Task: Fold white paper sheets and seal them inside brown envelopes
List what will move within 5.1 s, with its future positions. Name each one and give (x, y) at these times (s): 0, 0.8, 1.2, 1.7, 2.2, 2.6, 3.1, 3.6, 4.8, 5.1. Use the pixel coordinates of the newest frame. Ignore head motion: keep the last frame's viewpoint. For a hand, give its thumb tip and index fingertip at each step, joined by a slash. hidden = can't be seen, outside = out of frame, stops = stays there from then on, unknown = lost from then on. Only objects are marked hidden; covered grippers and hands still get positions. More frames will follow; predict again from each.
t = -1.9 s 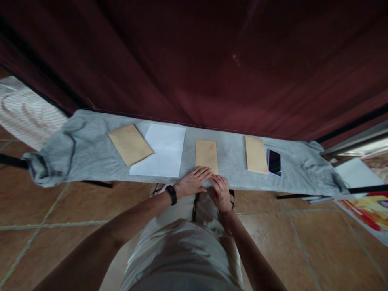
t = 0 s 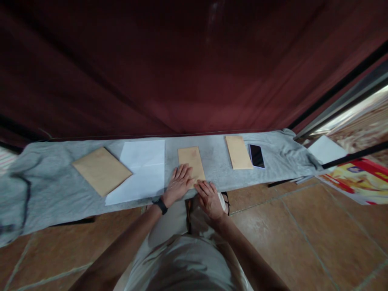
left hand: (192, 180)/(192, 169) (184, 184)/(185, 173) (184, 185)/(186, 175) (184, 186)/(186, 176) (185, 186)/(185, 175) (184, 185)/(185, 175) (186, 184)/(183, 171) (192, 183)/(190, 170) (181, 170)/(180, 170) (181, 168)/(178, 162)
right hand: (201, 197)/(194, 186) (198, 195)/(194, 184) (196, 189)/(193, 181) (195, 173)/(193, 166) (194, 171)/(193, 164) (195, 186)/(194, 176) (192, 197)/(190, 185) (197, 191)/(194, 179) (209, 183)/(208, 185) (205, 184)/(207, 187)

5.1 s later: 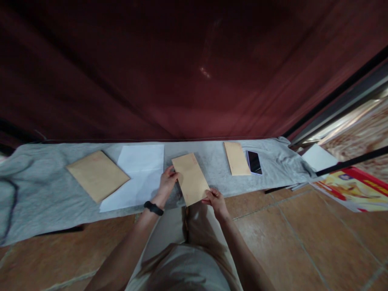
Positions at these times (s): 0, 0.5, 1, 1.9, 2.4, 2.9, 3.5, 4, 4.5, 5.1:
brown envelope: (191, 179) (191, 179) (191, 180) (206, 168) (238, 160) stops
left hand: (180, 174)/(177, 167) (199, 177)/(198, 167) (199, 181)/(200, 171) (205, 185)/(203, 185) (234, 171)/(230, 171) (237, 167)/(232, 166) (232, 168)/(230, 162) (234, 173)/(234, 165) (199, 183)/(198, 173) (169, 192)/(162, 187)
right hand: (205, 190)/(206, 194) (204, 191)/(204, 192) (205, 192)/(204, 193) (221, 182)/(218, 183) (249, 172)/(247, 176) (251, 170)/(252, 173) (250, 171)/(251, 172) (250, 170)/(251, 172) (252, 177)/(251, 177) (214, 186)/(210, 181)

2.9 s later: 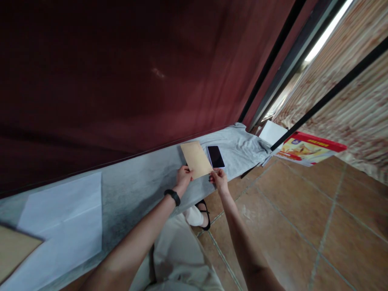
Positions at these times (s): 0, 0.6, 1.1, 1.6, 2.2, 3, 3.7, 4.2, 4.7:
white paper sheet: (58, 226) (58, 226) (58, 226) (58, 226) (70, 235) (143, 208) (146, 197) (141, 200) (144, 197)
left hand: (196, 171)/(192, 171) (194, 172)/(190, 166) (196, 178)/(194, 169) (154, 207)/(150, 195) (112, 237)/(102, 232) (163, 217)/(162, 209) (127, 222)/(125, 209) (137, 244)/(147, 225) (143, 239)/(150, 224)
right hand: (211, 169)/(214, 171) (211, 170)/(214, 170) (210, 169)/(214, 170) (212, 177)/(214, 176) (173, 202)/(170, 197) (169, 195)/(167, 195) (176, 202)/(173, 195) (180, 215)/(165, 209) (174, 212)/(163, 213)

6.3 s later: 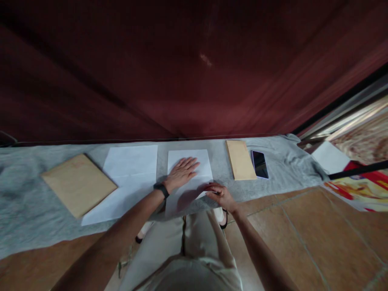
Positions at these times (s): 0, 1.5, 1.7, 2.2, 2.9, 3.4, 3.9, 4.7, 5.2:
white paper sheet: (190, 178) (189, 169) (188, 167) (188, 165) stops
left hand: (195, 173)/(198, 164) (174, 172)/(171, 177) (172, 169)/(168, 177) (171, 165)/(170, 169) (171, 162)/(168, 163) (171, 162)/(167, 163) (171, 162)/(167, 163) (187, 169)/(188, 159) (188, 168)/(188, 159)
right hand: (206, 194)/(203, 193) (207, 167)/(206, 171) (208, 165)/(206, 166) (207, 161)/(207, 162) (205, 158)/(208, 157) (200, 160)/(202, 153) (192, 168)/(194, 158) (189, 164)/(189, 157) (193, 161)/(195, 153)

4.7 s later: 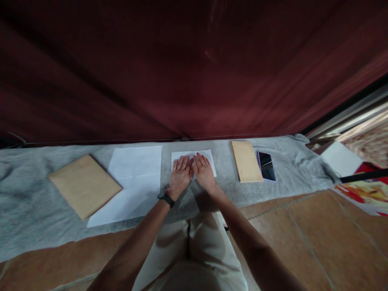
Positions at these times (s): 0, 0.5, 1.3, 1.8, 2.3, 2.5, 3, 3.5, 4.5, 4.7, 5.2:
white paper sheet: (193, 164) (193, 165) (192, 165) (192, 165) (193, 166) (193, 166) (193, 165) (192, 165) (192, 186) stops
left hand: (191, 171)/(192, 160) (192, 170)/(192, 161) (199, 165)/(196, 155) (187, 167)/(184, 156) (187, 168)/(185, 158) (189, 169)/(186, 159) (188, 170)/(187, 160) (178, 180)/(178, 171) (175, 206)/(172, 195) (172, 202)/(167, 190) (196, 196)/(196, 182)
right hand: (194, 165)/(193, 158) (198, 162)/(199, 154) (203, 162)/(204, 154) (202, 162)/(204, 154) (191, 166)/(190, 158) (195, 166)/(195, 158) (205, 169)/(207, 159) (205, 168)/(207, 159) (192, 191)/(193, 179) (199, 189)/(199, 178) (201, 189)/(202, 177)

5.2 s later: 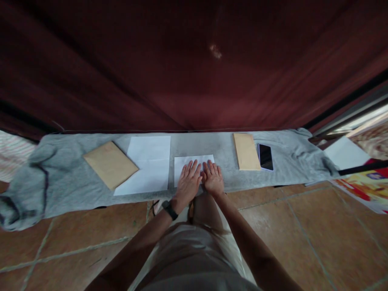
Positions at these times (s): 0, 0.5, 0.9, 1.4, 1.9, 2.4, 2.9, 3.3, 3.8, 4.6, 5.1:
white paper sheet: (195, 170) (195, 169) (195, 170) (195, 170) (197, 170) (201, 162) (196, 156) (198, 167) stops
left hand: (199, 177)/(200, 167) (197, 174)/(196, 163) (196, 175)/(194, 164) (195, 181)/(197, 171) (195, 181)/(197, 171) (191, 176)/(188, 162) (165, 168)/(163, 157) (202, 176)/(205, 167) (203, 168)/(207, 160) (210, 166)/(213, 158) (196, 165)/(196, 155)
right hand: (203, 174)/(205, 164) (199, 169)/(199, 162) (198, 168)/(198, 160) (211, 166)/(213, 157) (214, 170)/(214, 169) (215, 162)/(217, 165) (206, 175)/(198, 171) (209, 186)/(201, 183) (208, 188)/(203, 185) (207, 189)/(200, 180) (201, 173)/(199, 165)

